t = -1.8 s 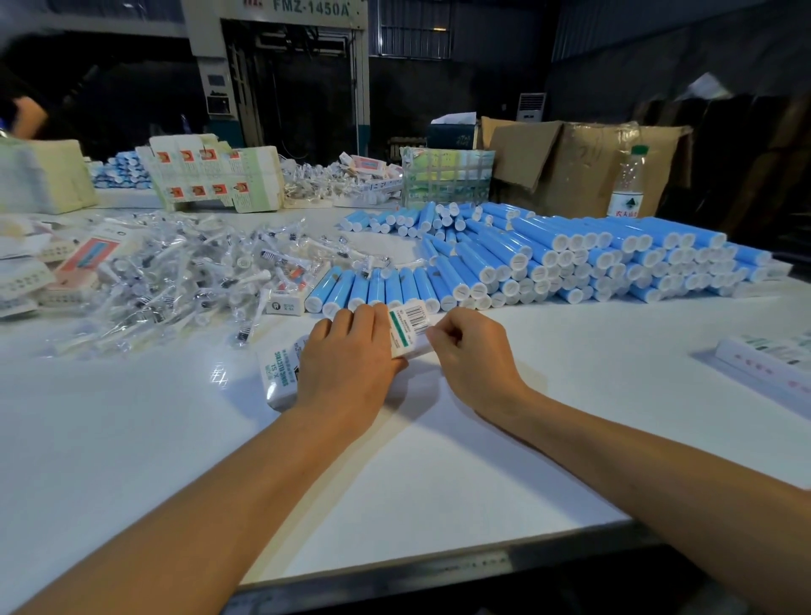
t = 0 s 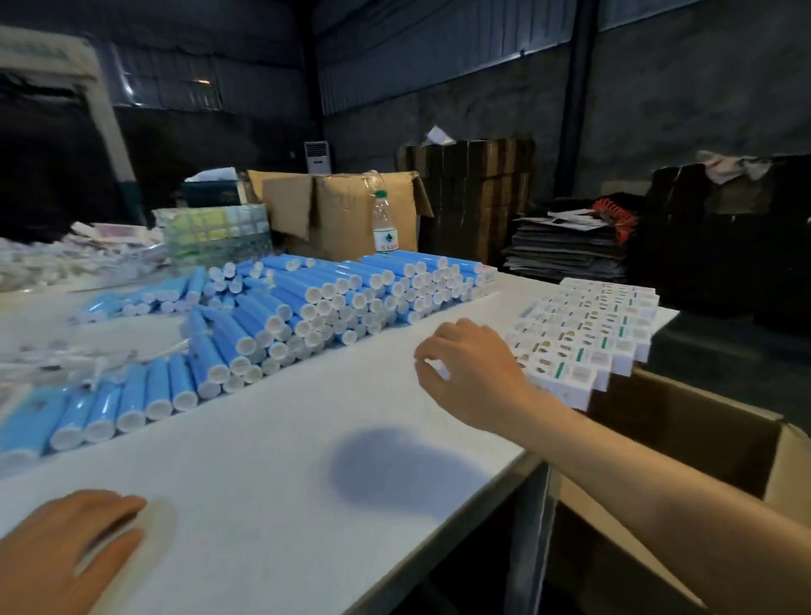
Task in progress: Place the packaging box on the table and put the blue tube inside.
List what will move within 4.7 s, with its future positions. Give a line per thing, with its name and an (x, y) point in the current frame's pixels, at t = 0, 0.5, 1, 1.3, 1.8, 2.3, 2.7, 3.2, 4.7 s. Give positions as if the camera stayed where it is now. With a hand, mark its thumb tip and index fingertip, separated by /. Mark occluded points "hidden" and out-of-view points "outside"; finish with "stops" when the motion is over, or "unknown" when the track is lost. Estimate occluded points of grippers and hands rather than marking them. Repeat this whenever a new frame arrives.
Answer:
white printed packaging box: hidden hidden hidden hidden hidden hidden (145, 450) (153, 471) (100, 479)

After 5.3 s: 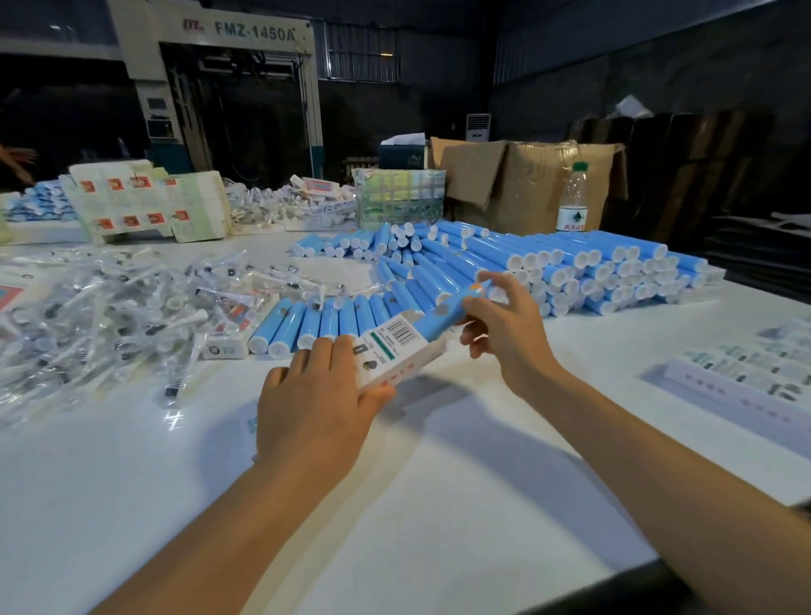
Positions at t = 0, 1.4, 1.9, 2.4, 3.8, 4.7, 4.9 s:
white printed packaging box: (351, 378) hidden (345, 385) (356, 384) (341, 395) (355, 388) (344, 398)
transparent wrapped tube: hidden hidden (450, 325) (434, 342) hidden hidden hidden
right hand: (461, 301)/(467, 280) (168, 310)/(125, 272) (474, 302)/(466, 302) (428, 310)/(415, 329) (413, 353)/(411, 375) (413, 344)/(410, 348) (414, 346)/(408, 362)

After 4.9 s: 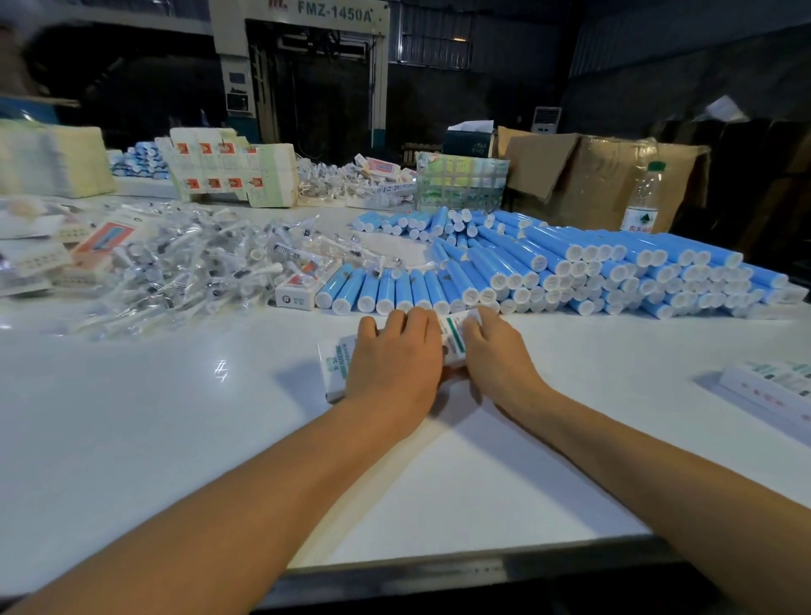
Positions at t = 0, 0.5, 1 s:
left hand: (453, 353)/(431, 297) (443, 348)/(414, 294) (445, 353)/(422, 288)
right hand: (469, 316)/(461, 331) (469, 313)/(453, 311) (469, 325)/(448, 309)

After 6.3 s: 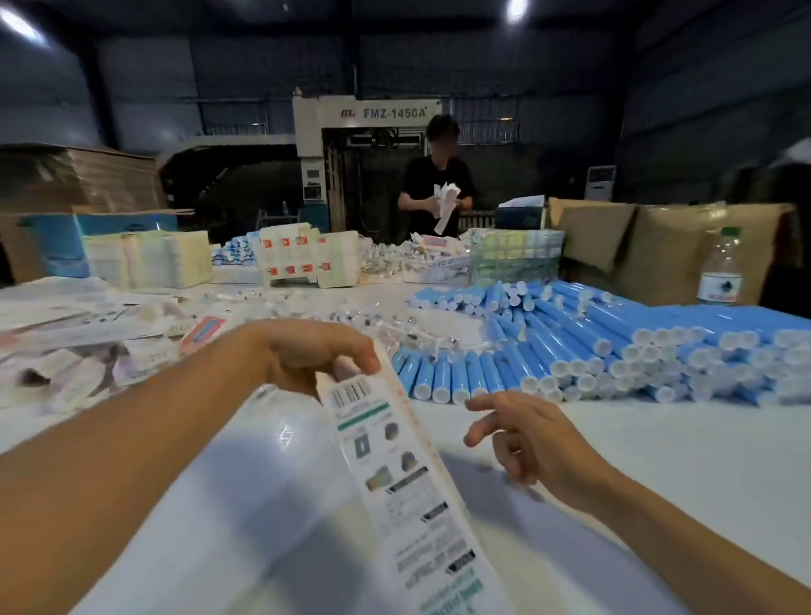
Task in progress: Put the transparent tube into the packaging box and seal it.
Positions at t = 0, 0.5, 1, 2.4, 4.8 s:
white printed packaging box: (408, 495) (506, 466) (471, 417) (429, 452) hidden
left hand: (372, 376)/(363, 369) (476, 368)/(468, 392) (493, 448)/(459, 386) (485, 452)/(465, 392) unknown
right hand: (480, 401)/(466, 411) (509, 388)/(501, 396) (500, 388)/(484, 434) (546, 315)/(558, 327) unknown

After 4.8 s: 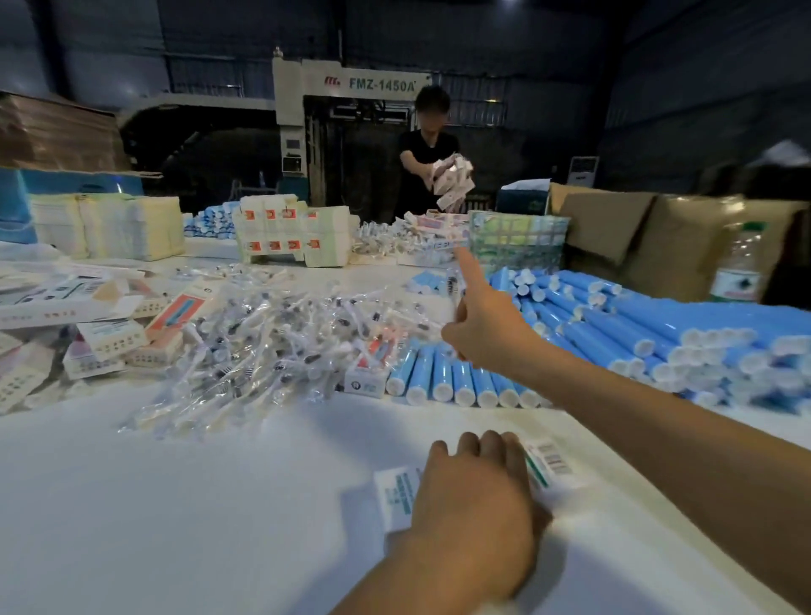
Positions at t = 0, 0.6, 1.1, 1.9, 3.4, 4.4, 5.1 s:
white printed packaging box: hidden (504, 475) (504, 468) (477, 465) (499, 485) (499, 471) (488, 475)
transparent wrapped tube: hidden (622, 422) (598, 432) hidden hidden hidden hidden

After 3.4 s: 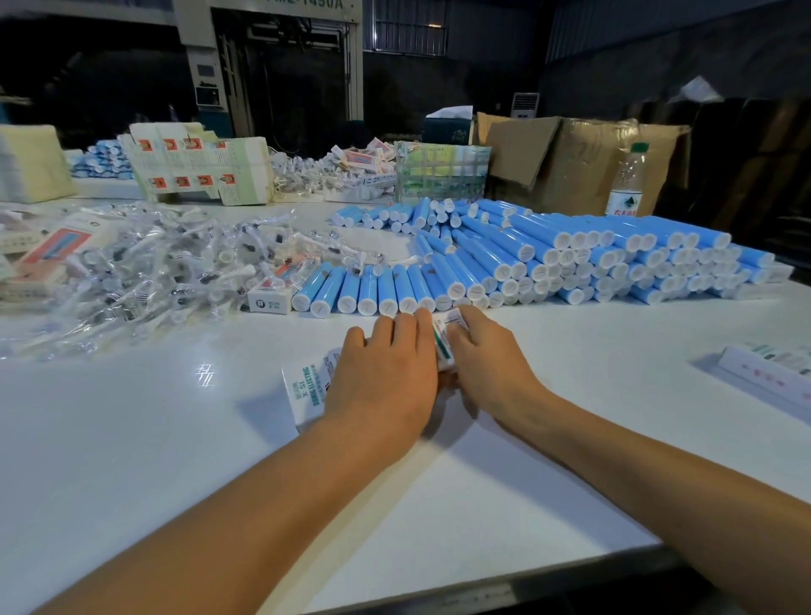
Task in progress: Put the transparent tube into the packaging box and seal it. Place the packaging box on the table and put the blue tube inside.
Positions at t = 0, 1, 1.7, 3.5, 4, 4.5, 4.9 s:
white printed packaging box: (374, 365) (373, 354) (364, 358) (352, 358) (733, 390) outside hidden
left hand: (447, 363)/(423, 294) (434, 354)/(412, 284) (428, 352)/(404, 283) (418, 371)/(399, 334) unknown
right hand: (452, 318)/(446, 334) (456, 321)/(435, 305) (443, 320)/(470, 360) (407, 389)/(401, 305) (743, 401)/(735, 376) (755, 352)/(754, 359) (423, 336)/(437, 352)

